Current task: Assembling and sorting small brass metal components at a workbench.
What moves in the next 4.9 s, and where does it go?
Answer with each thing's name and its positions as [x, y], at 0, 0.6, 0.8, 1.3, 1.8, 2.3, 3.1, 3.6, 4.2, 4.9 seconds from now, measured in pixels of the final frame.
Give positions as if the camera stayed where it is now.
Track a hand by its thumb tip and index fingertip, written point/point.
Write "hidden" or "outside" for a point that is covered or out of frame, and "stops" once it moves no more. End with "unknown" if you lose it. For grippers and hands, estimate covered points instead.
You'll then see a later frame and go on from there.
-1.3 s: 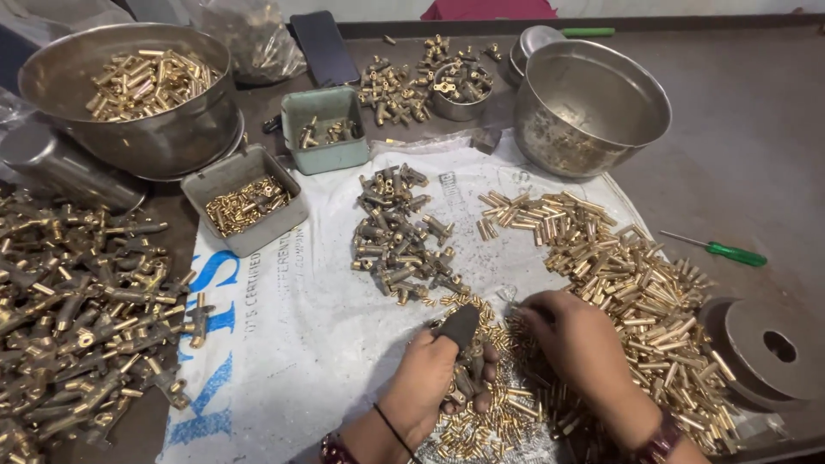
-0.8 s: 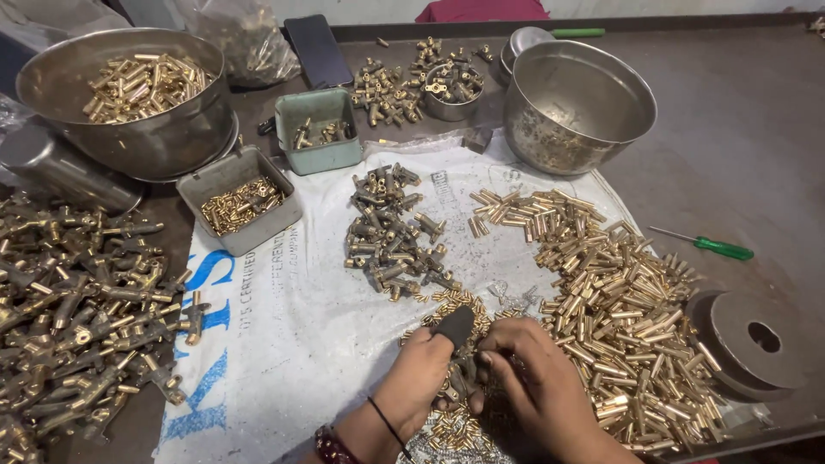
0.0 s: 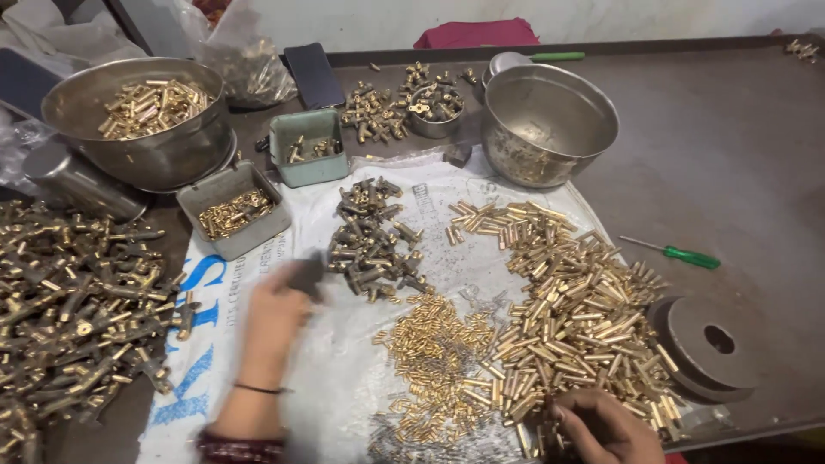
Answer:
dark brass valve body: hidden hidden hidden [356, 275] [454, 347] [471, 366] [479, 370] [464, 358] [469, 363] [474, 378]
left hand: [304, 295]/[316, 273] [357, 306]/[356, 283] [356, 292]/[352, 281] [372, 303]/[373, 263] [478, 361]/[470, 336] [473, 393]/[493, 366] [488, 390]/[490, 370] [475, 373]/[476, 356] [474, 385]/[482, 366] [483, 403]/[487, 396]
right hand: [563, 415]/[561, 405] [556, 412]/[555, 407] [559, 414]/[559, 409] [508, 310]/[501, 294] [512, 334]/[513, 305] [512, 372]/[506, 357] [555, 310]/[549, 289] [526, 313]/[531, 295] [508, 352]/[501, 340] [498, 366]/[494, 357]

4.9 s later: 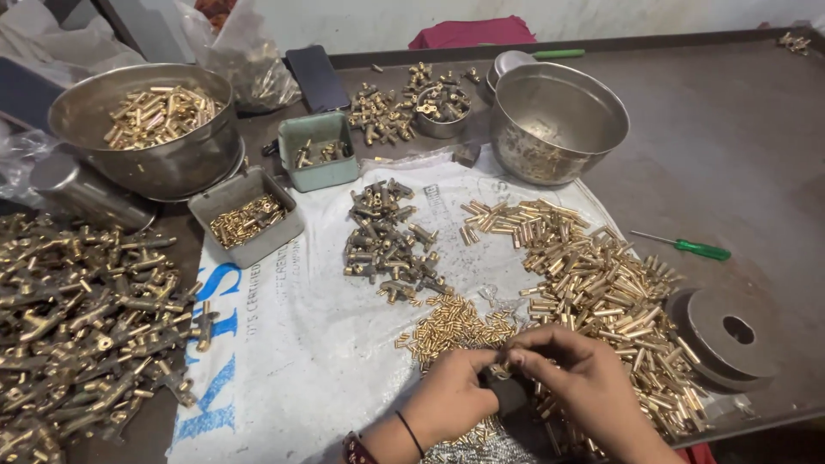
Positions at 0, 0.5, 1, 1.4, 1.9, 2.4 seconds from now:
dark brass valve body: [498, 371] [493, 387] [460, 355] [459, 359] [465, 369] hidden
left hand: [508, 396]/[511, 389] [511, 374]/[511, 384] [456, 327]/[475, 352] [452, 322]/[470, 354] [465, 325]/[482, 357] [495, 380]/[515, 367]
right hand: [522, 359]/[517, 349] [515, 365]/[504, 353] [498, 309]/[492, 302] [492, 306]/[489, 297] [488, 355]/[492, 345] [480, 273]/[480, 267]

